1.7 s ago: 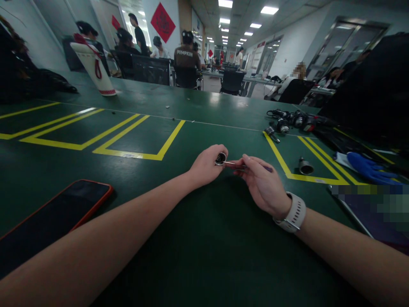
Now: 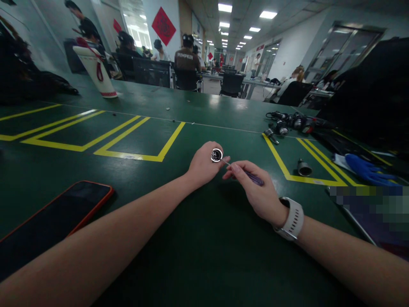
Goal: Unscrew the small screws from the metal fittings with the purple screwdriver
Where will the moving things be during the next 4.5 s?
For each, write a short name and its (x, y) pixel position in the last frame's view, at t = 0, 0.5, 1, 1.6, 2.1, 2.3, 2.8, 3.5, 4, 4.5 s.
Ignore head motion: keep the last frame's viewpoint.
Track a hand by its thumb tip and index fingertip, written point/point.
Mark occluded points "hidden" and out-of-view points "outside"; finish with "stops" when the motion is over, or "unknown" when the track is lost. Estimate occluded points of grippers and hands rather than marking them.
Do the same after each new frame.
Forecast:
purple screwdriver: (248, 174) (249, 177) (250, 168) (271, 151) (275, 151) (278, 152) (285, 159) (296, 171) (290, 175) (222, 219)
cylindrical metal fitting: (217, 155) (212, 151) (230, 172) hidden hidden hidden (284, 156) (290, 159) stops
cylindrical metal fitting: (304, 169) (304, 169) (304, 169) (304, 169) hidden hidden hidden hidden hidden (210, 212)
left hand: (228, 157)/(222, 156) (226, 151)/(217, 153) (229, 176)/(237, 167) (250, 192)/(246, 170) unknown
right hand: (234, 167)/(226, 172) (234, 175)/(234, 178) (232, 176)/(239, 166) (270, 156)/(265, 151) (280, 152)/(278, 151) (281, 153)/(281, 151) (285, 159)/(287, 155) (300, 176)/(290, 171) (297, 181)/(282, 179) (221, 222)/(207, 227)

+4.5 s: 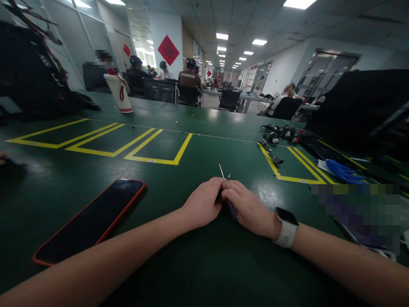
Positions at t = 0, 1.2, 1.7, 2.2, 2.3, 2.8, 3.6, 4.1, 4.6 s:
purple screwdriver: (229, 200) (266, 167) (233, 190) (242, 185) (245, 183) (253, 181) (248, 190) (250, 188) (235, 210)
cylindrical metal fitting: (221, 195) (210, 185) (204, 181) (211, 185) (215, 189) (223, 184) (214, 184) (211, 181) (210, 182)
left hand: (220, 199)/(229, 186) (212, 192)/(214, 178) (205, 188)/(206, 172) (209, 194)/(217, 179) (210, 197)/(222, 183) (211, 208)/(234, 198) (213, 194)/(216, 178) (212, 189)/(212, 175) (213, 188)/(212, 177)
right hand: (229, 203)/(220, 204) (260, 170)/(261, 168) (229, 198)/(225, 193) (233, 183)/(228, 185) (237, 180)/(231, 181) (244, 176)/(238, 183) (239, 183)/(243, 201) (242, 186)/(238, 195) (227, 213)/(218, 211)

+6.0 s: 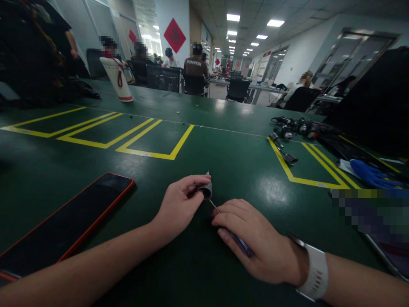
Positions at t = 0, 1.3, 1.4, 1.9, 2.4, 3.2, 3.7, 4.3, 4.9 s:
purple screwdriver: (233, 234) (262, 205) (262, 205) (243, 224) (236, 238) (237, 244) (236, 244) (269, 197) (264, 191)
right hand: (223, 234)/(212, 230) (241, 193)/(255, 225) (242, 193)/(249, 224) (229, 225)/(224, 229) (222, 237)/(220, 236) (222, 240)/(219, 238) (221, 239)/(218, 237) (257, 180)/(265, 212) (243, 180)/(254, 207)

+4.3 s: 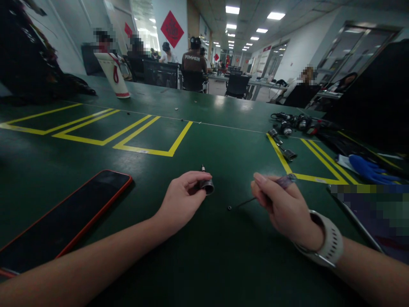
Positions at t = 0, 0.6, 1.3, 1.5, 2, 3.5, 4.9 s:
purple screwdriver: (267, 191) (262, 185) (246, 212) (244, 218) (240, 227) (238, 236) (255, 230)
right hand: (255, 175)/(263, 206) (241, 175)/(253, 202) (234, 213)/(225, 219) (229, 219)/(222, 224) (226, 228)/(221, 229) (225, 233)/(222, 234) (241, 225)/(234, 229)

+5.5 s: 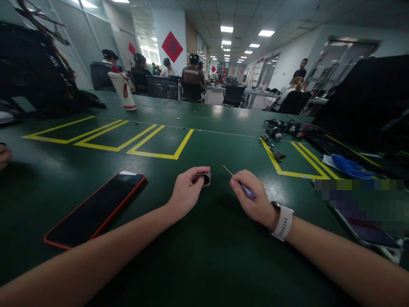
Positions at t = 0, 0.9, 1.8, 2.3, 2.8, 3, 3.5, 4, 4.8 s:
purple screwdriver: (242, 185) (239, 190) (259, 267) (253, 264) (252, 265) (252, 254) (251, 260) (252, 264) (251, 255)
cylindrical metal fitting: (205, 178) (210, 212) (200, 226) (201, 232) stops
left hand: (206, 176)/(212, 170) (204, 224)/(222, 204) (215, 232)/(205, 232) (214, 234)/(207, 238) stops
right hand: (233, 182)/(231, 190) (229, 189)/(229, 194) (243, 265)/(245, 273) (237, 263)/(238, 273) (235, 265)/(237, 277) (239, 251)/(243, 261) (238, 259)/(241, 269) (238, 261)/(239, 272) (238, 254)/(243, 266)

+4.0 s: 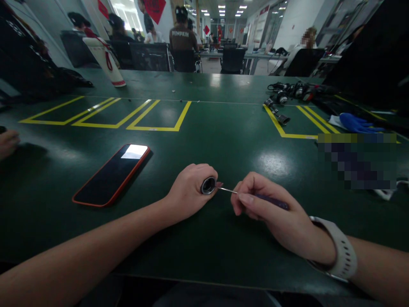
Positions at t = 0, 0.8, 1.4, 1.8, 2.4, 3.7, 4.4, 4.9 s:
purple screwdriver: (254, 196) (253, 190) (253, 193) (254, 190) (249, 195) (254, 197) (254, 196) (263, 196)
right hand: (241, 195)/(243, 204) (242, 190)/(246, 199) (239, 191)/(240, 201) (244, 186)/(247, 197) (240, 193)/(234, 200) (241, 192)/(238, 207) (243, 194)/(238, 205) (248, 192)/(243, 204)

